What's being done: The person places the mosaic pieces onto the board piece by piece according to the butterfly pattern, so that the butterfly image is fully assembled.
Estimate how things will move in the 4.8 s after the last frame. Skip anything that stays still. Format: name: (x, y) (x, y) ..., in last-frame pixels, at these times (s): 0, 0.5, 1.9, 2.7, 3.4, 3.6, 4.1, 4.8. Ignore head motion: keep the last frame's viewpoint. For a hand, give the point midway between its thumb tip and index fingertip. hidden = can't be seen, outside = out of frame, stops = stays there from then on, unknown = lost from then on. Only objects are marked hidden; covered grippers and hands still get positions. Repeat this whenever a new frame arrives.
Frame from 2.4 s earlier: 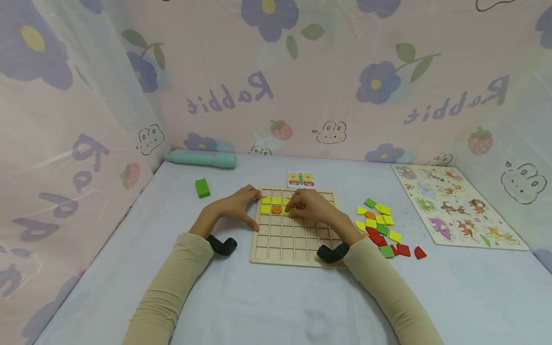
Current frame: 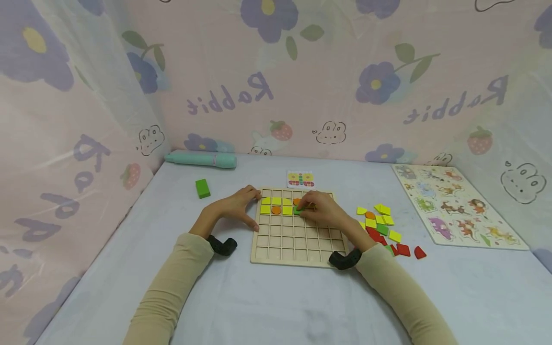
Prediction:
yellow square tile: (386, 210) (386, 210) hidden (384, 209) (335, 208) (318, 212) (309, 213) (310, 212)
right hand: (301, 213) (302, 215) (363, 207) (387, 210) (339, 211) (321, 214) (312, 215) (343, 209)

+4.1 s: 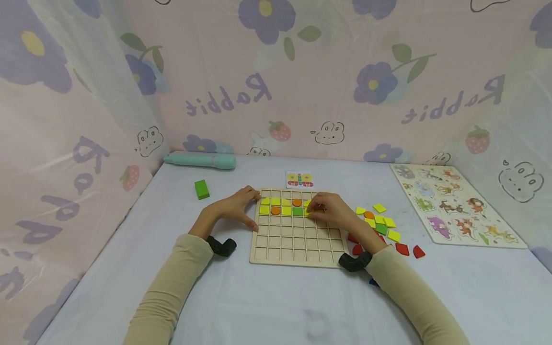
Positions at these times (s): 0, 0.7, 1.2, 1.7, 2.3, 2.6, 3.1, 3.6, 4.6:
orange round tile: (369, 215) (369, 215) (369, 215) (369, 213) (329, 211) (321, 214) stops
yellow square tile: (379, 208) (379, 208) (379, 208) (379, 208) (379, 208) (379, 208) (379, 208) (375, 206) (368, 202)
right hand: (311, 215) (341, 209) (367, 213) (370, 213) (334, 212) (323, 215) (322, 215) (359, 203) (371, 205)

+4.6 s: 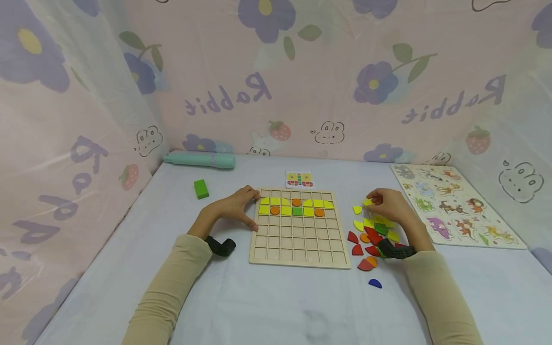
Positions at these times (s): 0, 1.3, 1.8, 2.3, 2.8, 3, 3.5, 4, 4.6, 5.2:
yellow square tile: (367, 202) (330, 213) stops
yellow quarter-circle tile: (357, 209) (357, 209) (357, 209) (357, 209) (357, 209) (357, 209) (357, 209) (357, 209) (330, 204) (264, 218)
right hand: (370, 205) (345, 210) (358, 227) (355, 222) (364, 212) (369, 211) (371, 223) (367, 215) (337, 207) (268, 220)

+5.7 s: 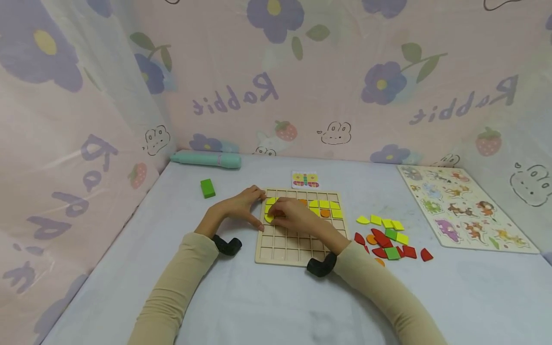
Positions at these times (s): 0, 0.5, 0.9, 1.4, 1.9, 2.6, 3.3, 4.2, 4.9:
yellow square tile: (376, 220) (376, 220) (376, 220) (376, 219) (355, 209) (282, 219) stops
yellow square tile: (398, 225) (398, 225) (398, 225) (398, 225) (398, 225) (398, 225) (398, 225) (398, 225) (380, 214)
right hand: (271, 220) (288, 216) (344, 215) (377, 220) (355, 210) (282, 219) (285, 221) (395, 221) (381, 218)

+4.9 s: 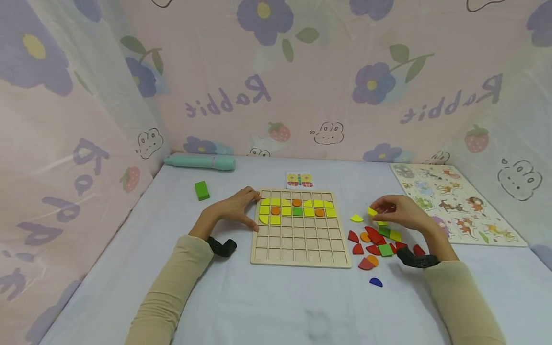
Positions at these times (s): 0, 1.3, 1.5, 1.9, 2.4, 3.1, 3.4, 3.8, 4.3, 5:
yellow square tile: (373, 212) (286, 220) stops
green square tile: (384, 231) (384, 231) (384, 231) (384, 231) (384, 231) (382, 229) (361, 220) (306, 221) (298, 221) (298, 221)
right hand: (374, 215) (290, 225) (303, 218) (346, 212) (370, 216) (386, 230) (366, 223) (309, 223) (302, 226) (357, 214)

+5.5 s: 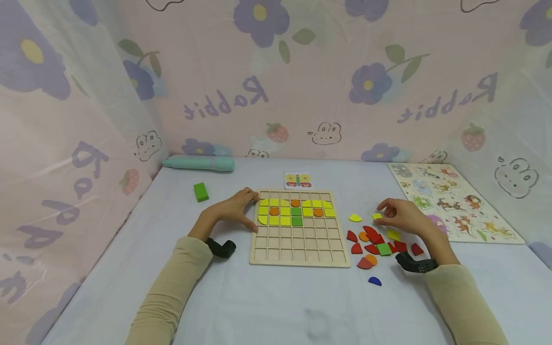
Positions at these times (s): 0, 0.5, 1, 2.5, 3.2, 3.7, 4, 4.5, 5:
yellow square tile: (377, 216) (353, 213) (310, 221) stops
yellow square tile: (393, 235) (393, 235) (393, 235) (393, 232) (332, 220) (319, 222) stops
right hand: (380, 218) (355, 216) (313, 223) (392, 235) (333, 222) (321, 225) (322, 224) (361, 216) (354, 219)

